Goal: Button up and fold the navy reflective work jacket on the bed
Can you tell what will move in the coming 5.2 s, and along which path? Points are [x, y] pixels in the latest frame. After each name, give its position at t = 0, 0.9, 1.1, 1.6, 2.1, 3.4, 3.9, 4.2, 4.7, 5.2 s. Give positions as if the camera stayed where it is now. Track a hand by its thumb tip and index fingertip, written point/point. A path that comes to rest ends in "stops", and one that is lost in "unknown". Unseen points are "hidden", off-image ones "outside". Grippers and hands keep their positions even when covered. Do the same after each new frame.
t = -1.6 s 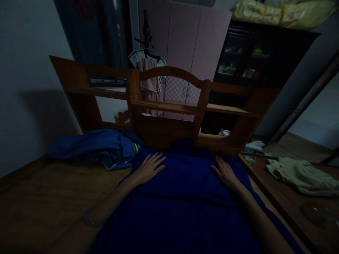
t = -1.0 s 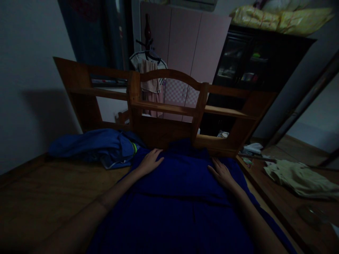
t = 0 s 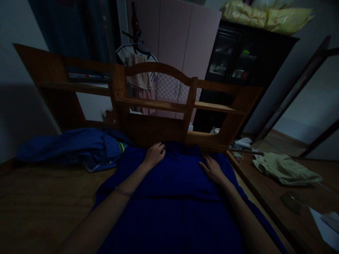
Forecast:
left hand: [163, 149]/[166, 149] [164, 146]/[162, 148] [162, 149]/[162, 147] [168, 143]/[167, 140] [169, 146]/[169, 146] [168, 139]/[167, 142] [172, 142]/[173, 143] [173, 147]/[174, 146] [171, 140]/[171, 141] [171, 150]/[172, 142]
right hand: [201, 164]/[202, 156] [196, 151]/[196, 150] [198, 152]/[197, 151] [195, 153]/[195, 147] [190, 155]/[193, 152] [200, 154]/[199, 152] stops

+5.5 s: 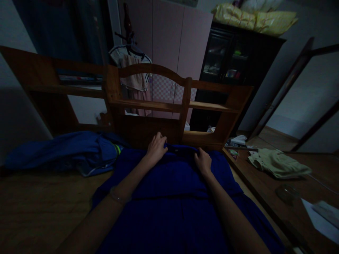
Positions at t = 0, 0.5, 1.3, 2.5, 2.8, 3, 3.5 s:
left hand: [168, 148]/[168, 144] [166, 144]/[169, 144] [166, 149]/[171, 143] [166, 151]/[170, 145] [164, 150]/[167, 149] [164, 150]/[167, 151] [164, 152]/[166, 153]
right hand: [196, 152]/[197, 152] [197, 151]/[200, 150] [198, 149]/[201, 143] [198, 152]/[196, 147] [198, 152]/[195, 149] [194, 154]/[191, 151] [189, 158]/[185, 155]

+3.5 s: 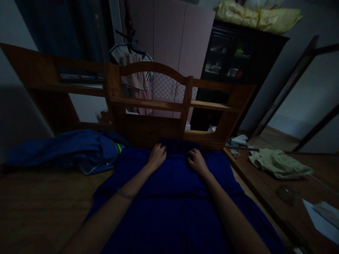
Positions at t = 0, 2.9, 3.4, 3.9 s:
navy reflective work jacket: [178, 198] hidden hidden [185, 204]

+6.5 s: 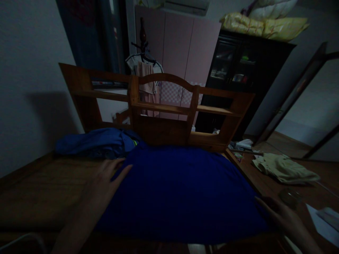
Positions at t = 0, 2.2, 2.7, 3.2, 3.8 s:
navy reflective work jacket: [180, 194] [143, 198] [128, 195] [147, 195] [147, 193]
right hand: [256, 201]/[256, 198] [111, 175]/[128, 152] [132, 169]/[136, 150] [176, 159]/[175, 154] [183, 155]/[182, 148]

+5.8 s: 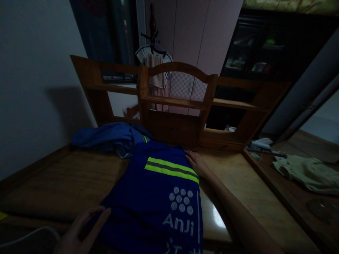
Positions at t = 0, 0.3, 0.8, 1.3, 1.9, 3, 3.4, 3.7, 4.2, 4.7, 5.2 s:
left hand: [102, 214]/[103, 209] [114, 208]/[114, 204] [113, 203]/[116, 202] [112, 205]/[115, 201] [111, 206]/[114, 198] [113, 204]/[114, 199] [113, 203]/[114, 200] [113, 202]/[115, 201] [112, 205]/[115, 199] [102, 215]/[122, 194] [101, 214]/[124, 193]
right hand: [187, 157]/[184, 151] [187, 157]/[184, 151] [187, 157]/[184, 151] [188, 157]/[184, 152] [187, 157]/[184, 152] [187, 157]/[184, 152] [188, 157]/[184, 152] [187, 157]/[184, 152] [187, 157]/[184, 152] [188, 157]/[186, 150] [194, 169]/[195, 168]

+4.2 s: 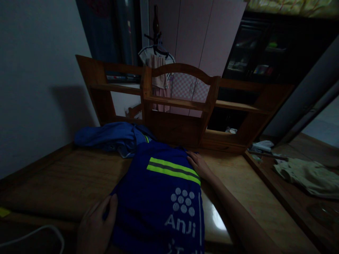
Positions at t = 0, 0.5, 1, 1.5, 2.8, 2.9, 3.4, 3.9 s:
navy reflective work jacket: [159, 198] [160, 197] [162, 199] [167, 202] [185, 188] stops
left hand: [114, 204]/[116, 198] [104, 214]/[124, 193] [103, 214]/[126, 193] [114, 214]/[130, 195] [156, 196]/[156, 198] [156, 196]/[158, 199] [154, 197]/[155, 194] [154, 196]/[153, 194]
right hand: [189, 158]/[186, 153] [190, 158]/[188, 151] [196, 170]/[197, 169] [195, 175]/[195, 166] [214, 169]/[211, 173] stops

